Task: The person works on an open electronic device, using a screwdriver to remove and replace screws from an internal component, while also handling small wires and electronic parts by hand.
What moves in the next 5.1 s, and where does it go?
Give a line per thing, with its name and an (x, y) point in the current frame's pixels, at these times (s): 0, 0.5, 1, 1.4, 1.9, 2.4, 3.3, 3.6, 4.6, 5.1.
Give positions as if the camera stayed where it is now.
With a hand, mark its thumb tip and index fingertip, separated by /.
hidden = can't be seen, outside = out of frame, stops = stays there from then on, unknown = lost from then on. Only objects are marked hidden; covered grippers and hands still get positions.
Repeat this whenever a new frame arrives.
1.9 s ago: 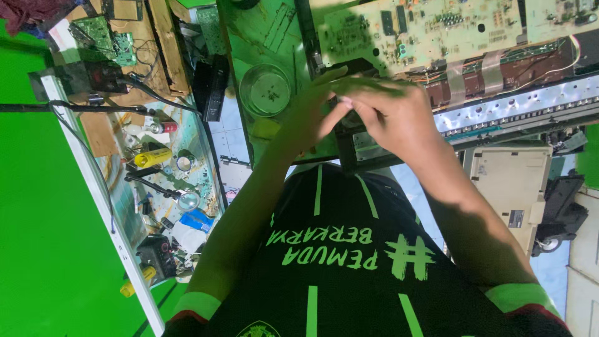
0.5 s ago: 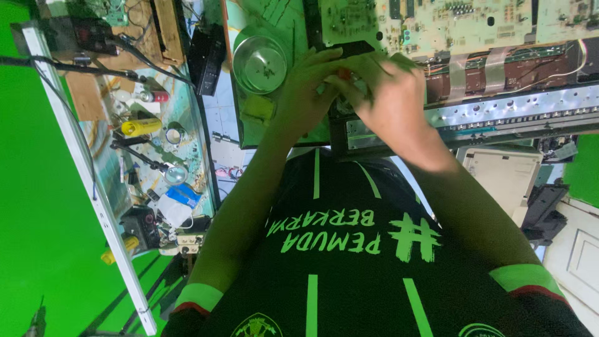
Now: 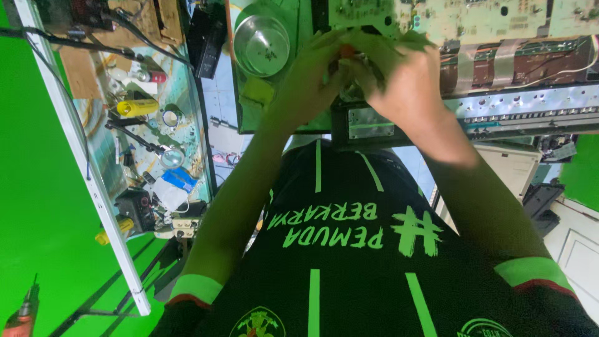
orange-handled screwdriver: (347, 52) (345, 58) (351, 52) (347, 53) (309, 45) (299, 72) (372, 120) (374, 121) (381, 123) (381, 123)
left hand: (348, 71)/(350, 52) (351, 70)/(353, 46) (350, 63)/(353, 47) (347, 67)/(348, 51) (322, 62)/(327, 46) (289, 73)/(274, 49) (369, 127)/(370, 115) (371, 124)/(371, 114) (410, 161)/(405, 154) (420, 189)/(418, 177)
right hand: (353, 60)/(351, 49) (364, 62)/(353, 55) (361, 64)/(360, 54) (358, 67)/(355, 55) (348, 83)/(344, 65) (361, 94)/(360, 85) (427, 117)/(427, 112) (422, 118)/(424, 112) (453, 148)/(452, 143) (483, 197)/(490, 189)

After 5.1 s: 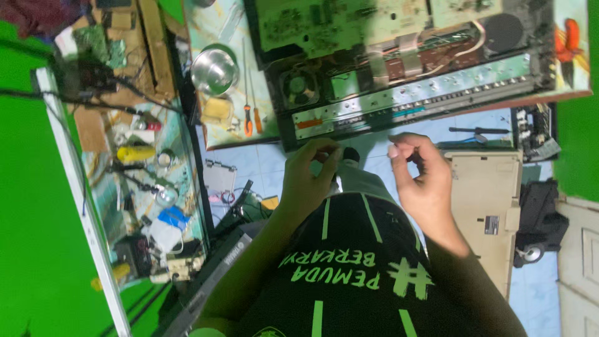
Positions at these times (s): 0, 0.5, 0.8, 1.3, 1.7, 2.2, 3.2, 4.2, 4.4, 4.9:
small dark screw: hidden hidden hidden hidden hidden hidden (579, 9) (475, 55) (427, 99) (366, 133)
left hand: (339, 156)/(337, 147) (444, 173)/(453, 151) (543, 166)/(549, 151) (598, 110)/outside (586, 39)/(589, 23) (542, 37)/(527, 39) (579, 14)/(566, 14) (476, 59)/(477, 64) (426, 103)/(430, 107) (364, 134)/(371, 138)
right hand: (391, 153)/(395, 144) (502, 188)/(512, 173) outside outside outside (545, 31)/(548, 25) (583, 15)/(588, 8) (490, 60)/(485, 52) (439, 101)/(432, 97) (374, 135)/(369, 131)

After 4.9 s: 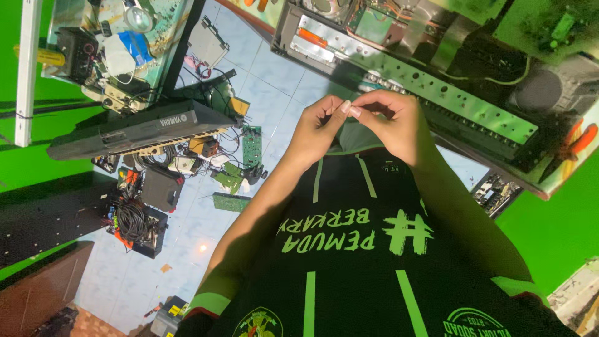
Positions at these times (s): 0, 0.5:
small dark screw: (350, 106) (343, 48)
left hand: (347, 106)/(351, 115) (343, 48)/(348, 60)
right hand: (355, 114)/(354, 107) (349, 53)/(350, 49)

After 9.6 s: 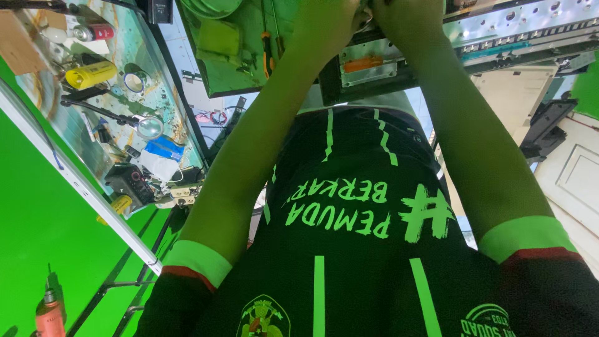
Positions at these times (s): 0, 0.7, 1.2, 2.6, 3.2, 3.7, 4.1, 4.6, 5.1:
orange-handled screwdriver: (379, 62) (379, 62) (379, 62) (379, 62) (379, 62) (398, 20) outside outside outside

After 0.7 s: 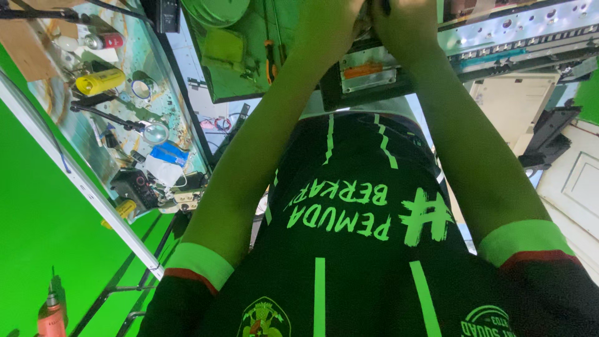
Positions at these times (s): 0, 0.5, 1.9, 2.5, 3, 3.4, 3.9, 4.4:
orange-handled screwdriver: (378, 68) (378, 68) (378, 68) (378, 68) (395, 29) outside (491, 6) outside

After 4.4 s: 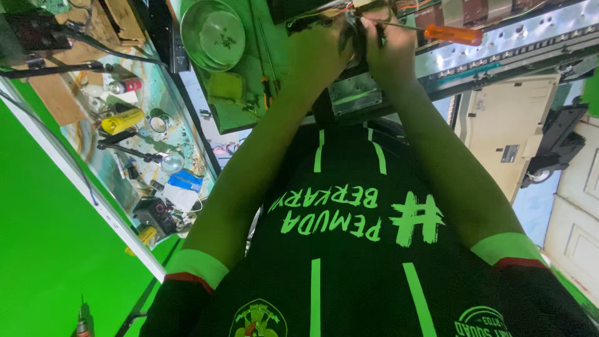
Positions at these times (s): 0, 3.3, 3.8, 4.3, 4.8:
orange-handled screwdriver: (427, 31) hidden (379, 8) outside outside
left hand: (359, 33)/(348, 10) (346, 28)/(336, 22) (368, 22)/(376, 9) (370, 0)/outside outside
right hand: (366, 17)/(365, 16) (365, 29)/(364, 27) (372, 30)/(372, 23) outside outside

